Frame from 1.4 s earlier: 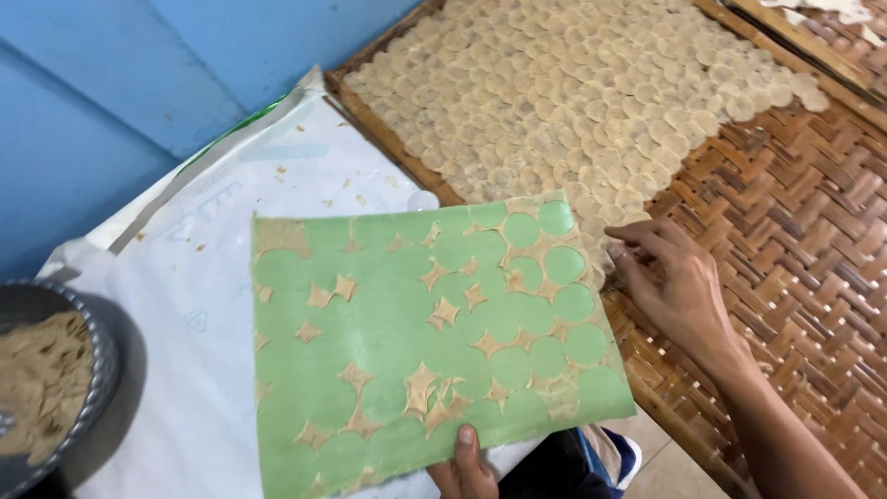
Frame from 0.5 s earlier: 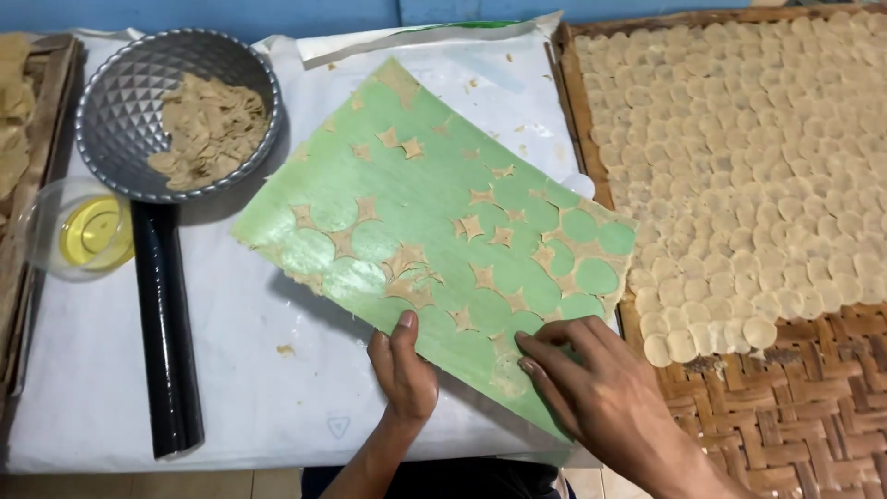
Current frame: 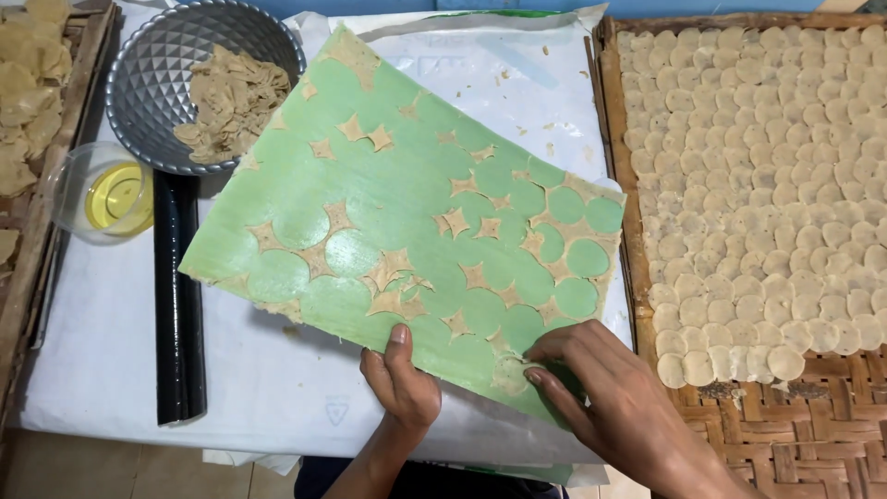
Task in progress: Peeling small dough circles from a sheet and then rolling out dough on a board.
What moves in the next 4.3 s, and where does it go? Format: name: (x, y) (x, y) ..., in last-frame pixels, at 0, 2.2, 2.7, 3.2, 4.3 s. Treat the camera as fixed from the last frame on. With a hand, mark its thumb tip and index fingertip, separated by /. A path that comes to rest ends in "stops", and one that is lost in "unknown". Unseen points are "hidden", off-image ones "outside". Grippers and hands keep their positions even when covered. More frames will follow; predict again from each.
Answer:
green plastic sheet: (409, 229) hidden (507, 285) hidden (409, 187)
small white round cutter cup: (611, 182) (611, 182) (611, 182) (611, 182) (584, 219)
clump of dough scraps: (395, 284) hidden hidden hidden (422, 229)
small thin dough circle: (513, 371) (770, 349) (815, 342) (827, 347) (760, 300)
right hand: (533, 377)/(537, 358) (797, 361)/(804, 359) (853, 344)/(866, 345) (871, 359)/(873, 350) (557, 216)/(596, 181)

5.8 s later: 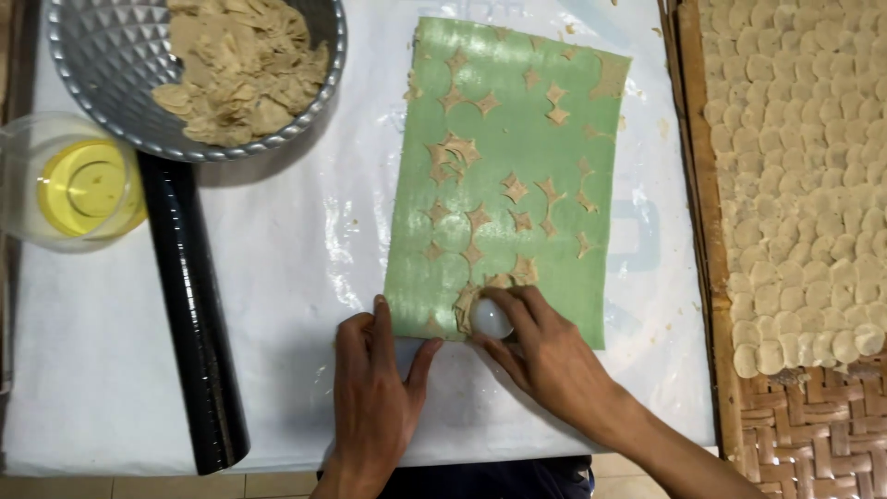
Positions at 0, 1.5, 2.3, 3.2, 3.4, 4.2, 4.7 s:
small white round cutter cup: (492, 317) (559, 306) (455, 206) (508, 287) (494, 224) (607, 256) (560, 230)
clump of dough scraps: (482, 294) (517, 272) (511, 213) (500, 201) (491, 188) (508, 216) (508, 216)
left hand: (435, 344)/(378, 297) (424, 338)/(405, 301) (434, 349)/(418, 327) (430, 347)/(416, 305) (434, 353)/(419, 310) (407, 340)/(398, 308) (419, 355)/(400, 307)
right hand: (487, 343)/(495, 289) (541, 317)/(558, 282) (437, 231)/(470, 198) (499, 291)/(516, 259) (476, 246)/(502, 216) (587, 257)/(621, 228) (551, 249)/(561, 211)

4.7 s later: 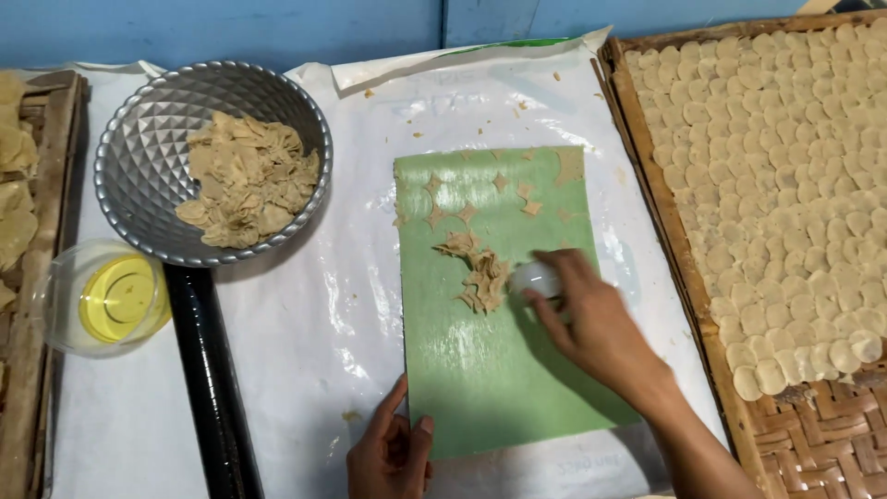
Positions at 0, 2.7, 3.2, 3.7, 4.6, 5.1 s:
small white round cutter cup: (535, 283) (544, 177) (514, 179) (436, 202) (476, 254) (566, 232)
clump of dough scraps: (481, 274) (481, 274) (481, 274) (481, 274) (488, 294) (492, 291)
right hand: (530, 302)/(533, 266) (538, 189)/(549, 159) (510, 191)/(530, 157) (458, 213)/(461, 174) (502, 263)/(489, 226) (557, 264)/(554, 224)

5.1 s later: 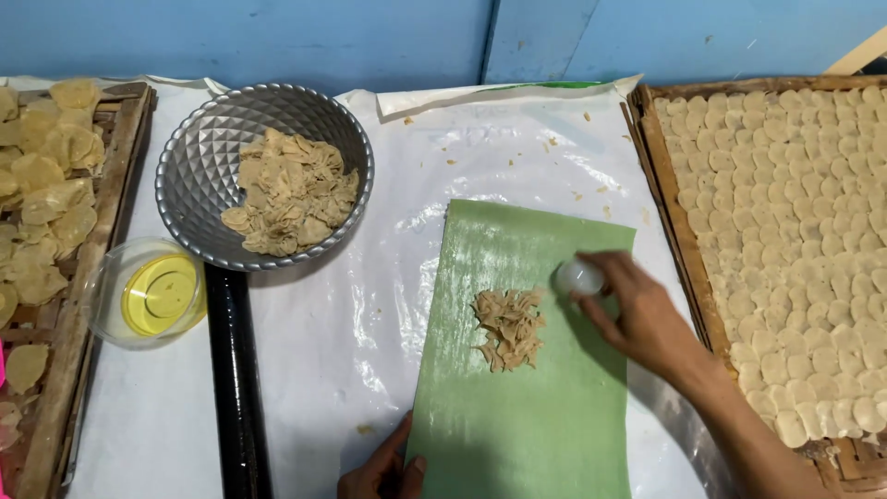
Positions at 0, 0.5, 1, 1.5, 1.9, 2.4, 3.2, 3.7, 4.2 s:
small white round cutter cup: (579, 277) (641, 248) (658, 248) stops
black rolling pin: (237, 391) (237, 391) (237, 391) (237, 391) (237, 391) (227, 426) (364, 408) (395, 367) (391, 366)
clump of dough scraps: (509, 328) (509, 328) (518, 331) (514, 349) (508, 344) (483, 325) (474, 318) (483, 312) (476, 296)
right hand: (572, 308)/(569, 269) (627, 257)/(655, 225) (542, 326)/(555, 299) (511, 357)/(500, 331) (517, 378)/(509, 342) (504, 356)/(507, 310) (487, 323)/(477, 304) (501, 332)/(488, 288) (480, 324)/(490, 268)

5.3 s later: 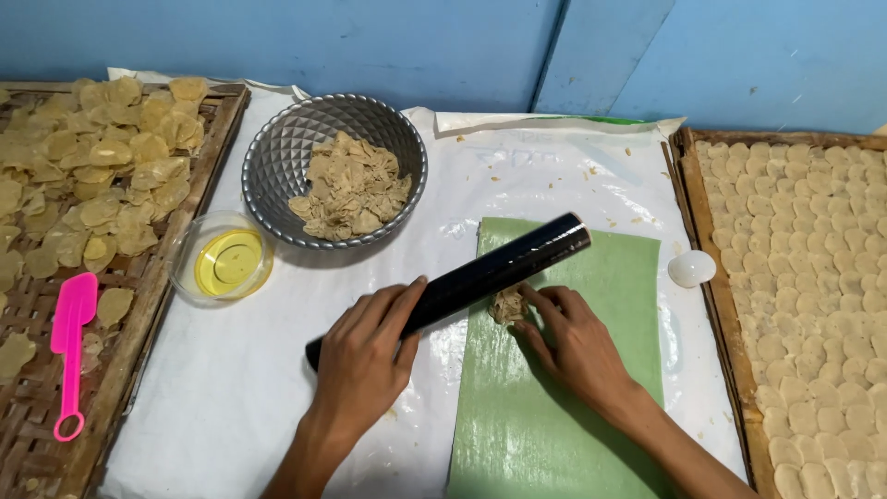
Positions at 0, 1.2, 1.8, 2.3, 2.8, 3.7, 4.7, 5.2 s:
black rolling pin: (449, 291) (502, 250) (499, 281) (505, 271) (506, 259) (510, 250) (506, 218) (492, 184)
left hand: (413, 333)/(415, 276) (492, 212)/(474, 180) (470, 296)/(464, 256) (488, 254)/(467, 217) (489, 236)/(469, 198) (485, 253)/(475, 210) (490, 174)/(473, 145) (462, 218)/(454, 188)
right hand: (519, 326)/(524, 288) (554, 199)/(561, 170) (554, 258)/(567, 219) (551, 241)/(561, 205) (549, 227)/(562, 193) (522, 257)/(534, 210) (530, 160)/(537, 138) (570, 169)/(558, 174)

